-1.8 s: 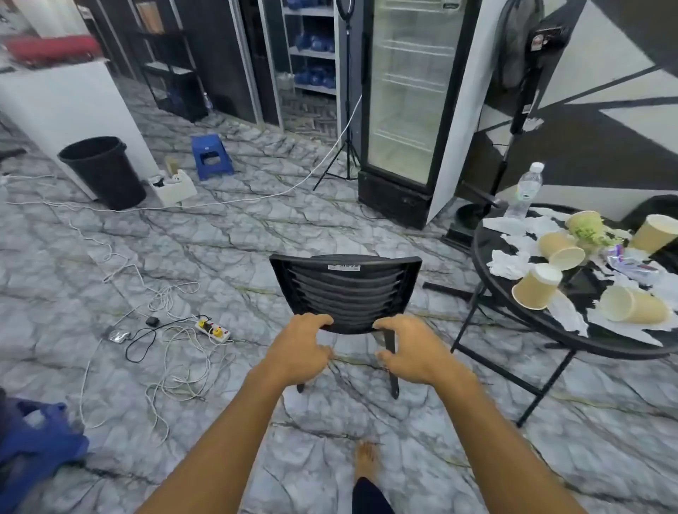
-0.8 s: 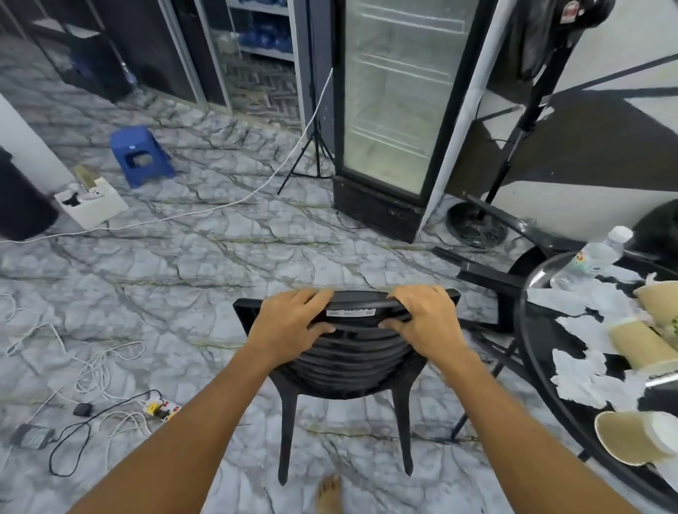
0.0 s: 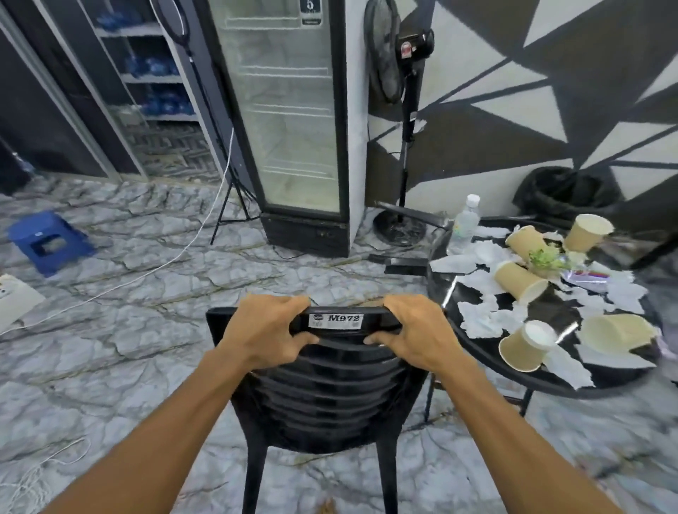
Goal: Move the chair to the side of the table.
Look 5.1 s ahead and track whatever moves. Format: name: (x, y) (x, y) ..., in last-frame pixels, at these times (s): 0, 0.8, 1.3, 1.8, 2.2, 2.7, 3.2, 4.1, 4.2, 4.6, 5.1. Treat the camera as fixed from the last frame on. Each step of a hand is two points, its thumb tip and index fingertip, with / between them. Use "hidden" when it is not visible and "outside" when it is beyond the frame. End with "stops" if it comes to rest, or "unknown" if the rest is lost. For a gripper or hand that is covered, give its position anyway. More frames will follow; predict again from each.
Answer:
black plastic chair: (326, 392) outside outside outside outside outside outside outside outside outside outside
left hand: (315, 340)/(298, 315) outside outside outside outside outside outside/(677, 477) outside outside outside outside
right hand: (363, 339)/(375, 313) outside outside outside outside outside outside outside outside outside outside

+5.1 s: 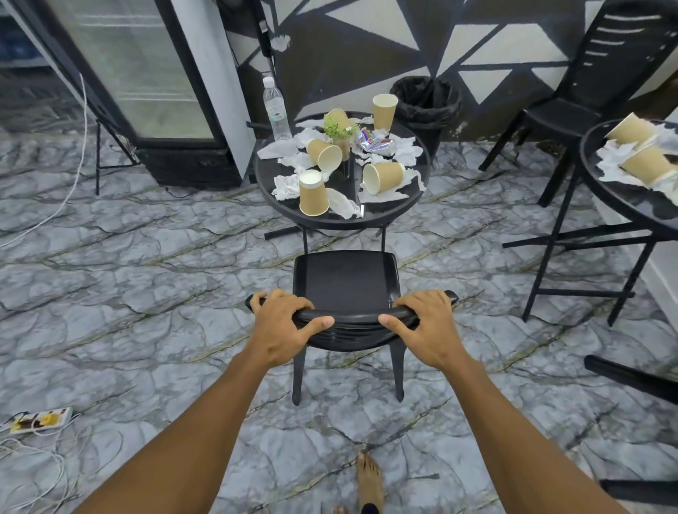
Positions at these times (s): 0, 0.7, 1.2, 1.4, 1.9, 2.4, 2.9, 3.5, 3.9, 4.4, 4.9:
black plastic chair: (347, 305) (348, 326) (321, 301) stops
black plastic chair: (402, 132) (402, 132) (402, 132) (402, 132) (402, 132) (402, 132) (402, 132) (402, 132) (402, 132) (402, 132) (328, 165)
left hand: (329, 311)/(312, 322) (380, 323)/(375, 300) (509, 361)/(503, 345) (567, 353)/(554, 340) (613, 314)/(597, 303) (588, 214)/(578, 211) (537, 145)/(526, 145) (472, 91)/(464, 94) (441, 62)/(436, 65) (397, 61)/(392, 65) (385, 120)/(380, 121)
right hand: (384, 314)/(394, 312) (422, 329)/(428, 306) (563, 381)/(567, 365) (623, 382)/(622, 371) (652, 333)/(642, 325) (619, 217)/(611, 215) (577, 144)/(569, 145) (507, 83)/(503, 86) (466, 58)/(462, 63) (416, 56)/(415, 61) (394, 117)/(388, 119)

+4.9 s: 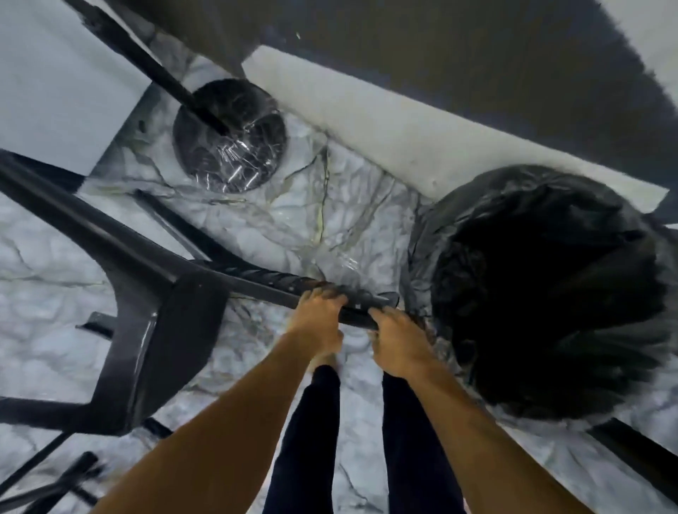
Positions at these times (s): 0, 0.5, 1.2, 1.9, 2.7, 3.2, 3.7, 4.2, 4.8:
black plastic chair: (191, 302) (130, 306) outside outside outside outside outside outside outside
left hand: (338, 331)/(344, 299) (279, 317)/(287, 304) unknown
right hand: (373, 335)/(371, 306) (332, 335)/(300, 301) unknown

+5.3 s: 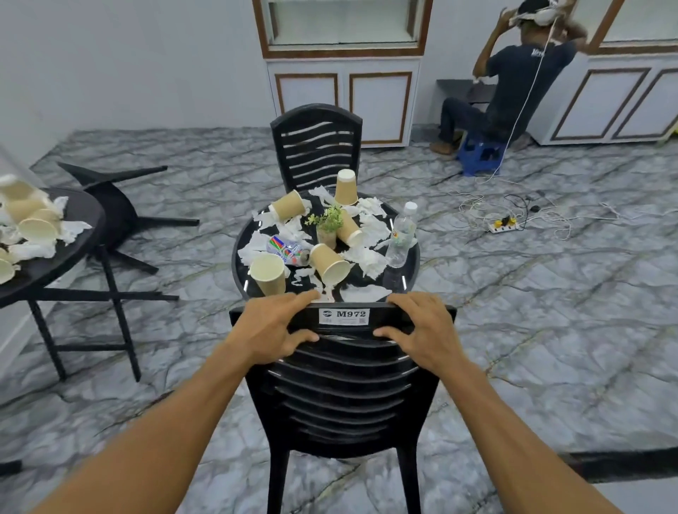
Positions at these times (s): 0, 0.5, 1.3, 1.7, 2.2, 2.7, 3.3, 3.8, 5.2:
black plastic chair: (343, 390) (342, 379) (341, 365) (343, 365) (352, 399) (345, 417) (343, 428) (341, 410) (341, 419)
left hand: (318, 334)/(315, 289) (309, 313)/(298, 277) (310, 305)/(297, 272) (307, 313)/(293, 279) (311, 393)/(297, 369) (317, 505)/(305, 485) outside (287, 485)/(283, 469) outside
right hand: (375, 330)/(389, 299) (363, 308)/(381, 280) (366, 296)/(381, 270) (363, 304)/(378, 276) (377, 387)/(398, 364) (402, 492)/(418, 478) outside (388, 479)/(400, 468) outside

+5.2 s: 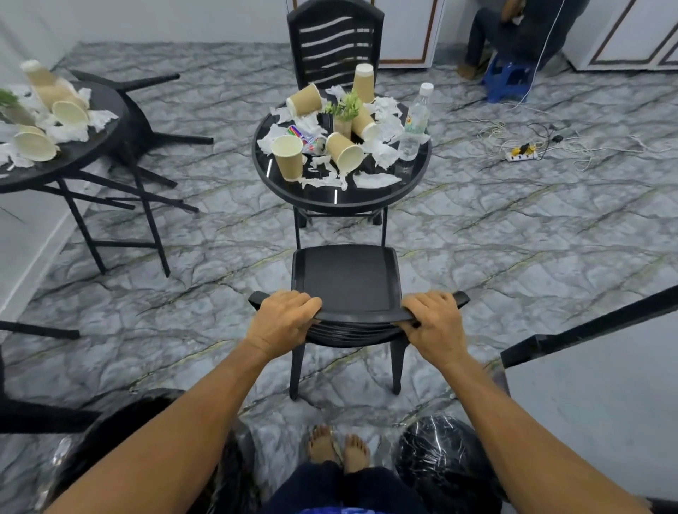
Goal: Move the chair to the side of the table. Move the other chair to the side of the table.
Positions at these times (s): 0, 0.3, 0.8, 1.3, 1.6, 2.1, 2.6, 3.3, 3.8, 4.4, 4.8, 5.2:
left hand: (315, 307)/(309, 310) (337, 324)/(322, 313) (332, 325)/(317, 325) (254, 271)/(247, 252) (207, 240)/(205, 227) (161, 183)/(164, 175) (144, 118)/(145, 113) (161, 50)/(161, 49) (184, 19)/(185, 19) outside outside outside
right hand: (399, 310)/(409, 312) (387, 317)/(399, 318) (383, 324)/(398, 327) (292, 267)/(301, 256) (232, 242)/(244, 234) (184, 176)/(196, 175) (169, 115)/(180, 116) (178, 43)/(187, 46) (201, 17)/(208, 21) outside outside outside

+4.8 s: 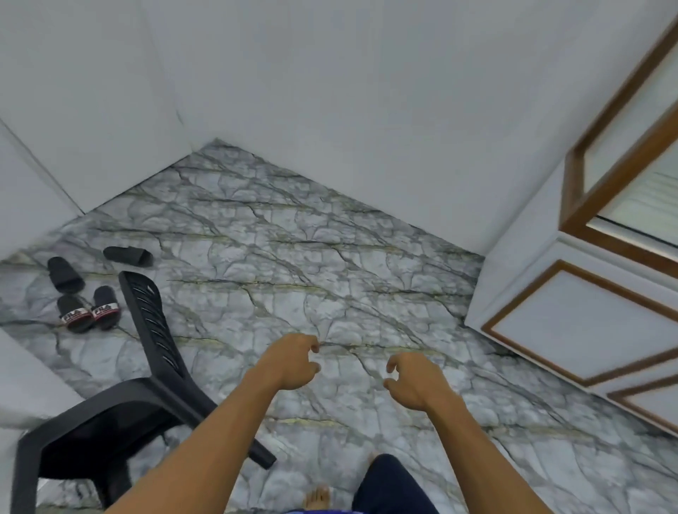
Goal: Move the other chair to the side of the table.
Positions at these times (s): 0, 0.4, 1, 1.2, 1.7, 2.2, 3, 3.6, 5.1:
black plastic chair: (127, 408) (127, 408) (127, 408) (127, 408) (127, 408) (111, 410) (93, 395) (99, 461) outside
left hand: (319, 364)/(316, 348) (267, 276)/(260, 271) (158, 227)/(155, 228) (129, 219)/(126, 221) (94, 228)/(90, 235) (124, 268)/(121, 271) (11, 250)/(2, 244) outside outside
right hand: (385, 379)/(388, 369) (315, 262)/(314, 259) (190, 209)/(193, 210) (157, 205)/(158, 208) (116, 214)/(119, 220) (131, 260)/(123, 266) (52, 249)/(29, 256) outside outside

